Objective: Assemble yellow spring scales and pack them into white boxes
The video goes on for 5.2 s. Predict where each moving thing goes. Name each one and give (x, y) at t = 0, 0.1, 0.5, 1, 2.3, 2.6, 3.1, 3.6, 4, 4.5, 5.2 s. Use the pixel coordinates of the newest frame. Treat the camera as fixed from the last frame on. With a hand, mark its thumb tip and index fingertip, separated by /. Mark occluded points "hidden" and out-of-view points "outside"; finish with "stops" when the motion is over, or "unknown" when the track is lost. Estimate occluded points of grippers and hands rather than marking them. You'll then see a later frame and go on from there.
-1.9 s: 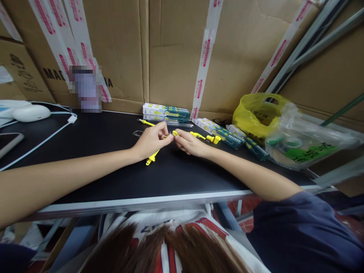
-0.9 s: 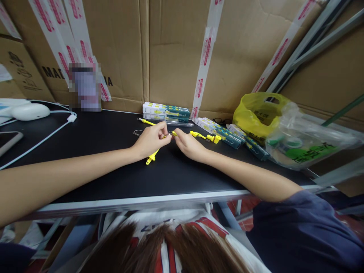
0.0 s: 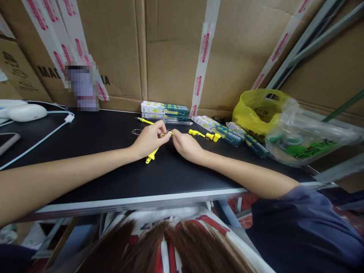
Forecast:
long yellow plunger rod with spring: (154, 153) (154, 152) (156, 149) (155, 149) (160, 140) (160, 138) (159, 143) (158, 145) (159, 147) stops
short yellow adjusting stem: (171, 133) (172, 132) (176, 130) (173, 132) (174, 117) (173, 115) (181, 123) (181, 124) (182, 125) (182, 127) (187, 125)
clear plastic scale tube: (179, 122) (179, 122) (179, 122) (179, 122) hidden (178, 119) (206, 107) (203, 108) (202, 108) (192, 116) (194, 119)
left hand: (170, 136)/(164, 135) (170, 135)/(164, 135) (173, 131)/(168, 134) (171, 130)/(168, 135) (168, 124)/(171, 124) (167, 123)/(170, 122) (174, 129)/(174, 128) (175, 130)/(174, 129) (176, 134)/(175, 132) (179, 142)/(167, 134) (179, 140)/(165, 133)
right hand: (172, 137)/(172, 140) (172, 134)/(173, 140) (174, 130)/(173, 138) (173, 132)/(177, 139) (186, 125)/(183, 122) (187, 121)/(184, 119) (196, 115)/(200, 114) (192, 117)/(196, 115) (191, 118)/(194, 114) (183, 127)/(182, 122) (180, 130)/(183, 124)

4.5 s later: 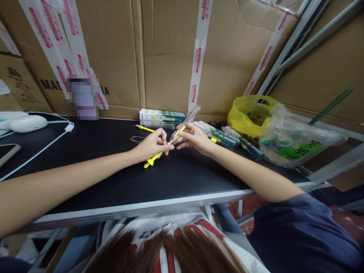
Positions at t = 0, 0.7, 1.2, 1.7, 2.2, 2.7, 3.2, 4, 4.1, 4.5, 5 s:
long yellow plunger rod with spring: (158, 155) (158, 154) (176, 138) (180, 133) (180, 135) (178, 132) (177, 130) (178, 134) (178, 134) (179, 137) (176, 136)
short yellow adjusting stem: (179, 133) (183, 131) (197, 117) (203, 113) (200, 116) (201, 115) (202, 115) (205, 117) (204, 118) (205, 119) (203, 122)
clear plastic scale tube: (187, 123) (189, 126) (203, 111) (209, 107) (205, 110) (206, 109) (206, 111) (189, 126) stops
left hand: (175, 147)/(164, 140) (176, 145)/(162, 139) (175, 143)/(172, 140) (172, 146)/(170, 144) (170, 147)/(167, 146) (169, 144)/(166, 146) (166, 140)/(164, 142) (168, 143)/(167, 144) (168, 143)/(166, 145) (168, 144)/(166, 147) (172, 143)/(168, 139)
right hand: (179, 133)/(178, 128) (176, 136)/(179, 130) (190, 123)/(193, 117) (195, 118)/(199, 112) (192, 120)/(197, 115) (193, 118)/(198, 115) (193, 116)/(196, 116) (178, 132)/(179, 132) (178, 132)/(178, 133) (177, 135)/(178, 137) (176, 134)/(178, 136)

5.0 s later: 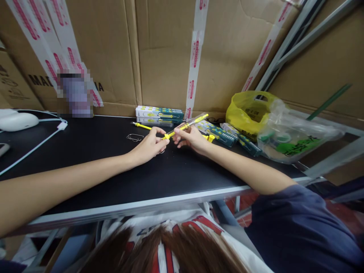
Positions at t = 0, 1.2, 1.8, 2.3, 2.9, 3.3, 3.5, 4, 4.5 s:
long yellow plunger rod with spring: (173, 133) (157, 128) stops
short yellow adjusting stem: (201, 118) (185, 121) (183, 124) (184, 125) (184, 123) (183, 122) (183, 121) (183, 123) (183, 124)
clear plastic scale tube: (187, 125) (169, 125) stops
left hand: (169, 140)/(165, 136) (152, 131)/(150, 132) (151, 131)/(151, 133) (152, 132)/(152, 133) (150, 132)/(150, 132) stops
right hand: (174, 130)/(175, 133) (195, 137)/(192, 136) (193, 125)/(198, 121) (190, 128)/(194, 124) (189, 125)/(192, 120) (188, 125)/(191, 119) (189, 124)/(190, 116) (196, 127)/(194, 125) (212, 142)/(211, 136)

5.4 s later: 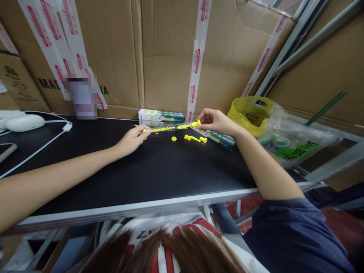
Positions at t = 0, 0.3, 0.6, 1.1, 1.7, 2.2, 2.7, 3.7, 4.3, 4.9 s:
yellow tube end cap: (196, 124) (195, 124) (192, 125) (188, 128) (187, 128) stops
left hand: (153, 132)/(151, 134) (152, 132)/(151, 134) (152, 132)/(151, 135) (152, 133)/(152, 135) (152, 132)/(152, 134) (152, 129)/(150, 138) (150, 127)/(149, 139) (151, 130)/(150, 128) stops
right hand: (197, 129)/(200, 122) (196, 130)/(198, 123) (192, 131)/(196, 124) (189, 134)/(192, 128) (188, 136)/(189, 126) (188, 134)/(189, 126) stops

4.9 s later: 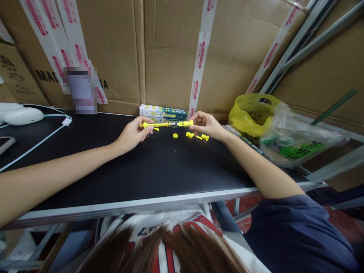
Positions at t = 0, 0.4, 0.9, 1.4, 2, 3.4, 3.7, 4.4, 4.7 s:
yellow adjusting nut: (191, 135) (191, 135) (191, 135) (191, 135) (194, 126) (191, 122) (190, 124) (191, 126) (192, 126)
left hand: (154, 129)/(152, 125) (151, 121)/(147, 129) (149, 118)/(148, 132) (150, 119)/(148, 129) stops
right hand: (190, 129)/(192, 122) (188, 132)/(191, 124) (187, 132)/(190, 124) (190, 131)/(189, 121) (191, 130)/(196, 126) (188, 126)/(191, 124) (190, 122)/(192, 126) (189, 121)/(193, 131) (191, 117)/(192, 132)

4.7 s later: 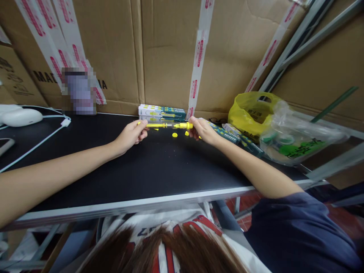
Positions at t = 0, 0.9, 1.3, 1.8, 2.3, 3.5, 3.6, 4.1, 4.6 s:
right hand: (190, 117)/(191, 131) (189, 119)/(190, 123) (188, 121)/(191, 132) (189, 119)/(189, 122) (189, 119)/(193, 136) (184, 128)/(186, 122) (185, 128)/(187, 121) (184, 130)/(187, 123) (187, 125)/(189, 121)

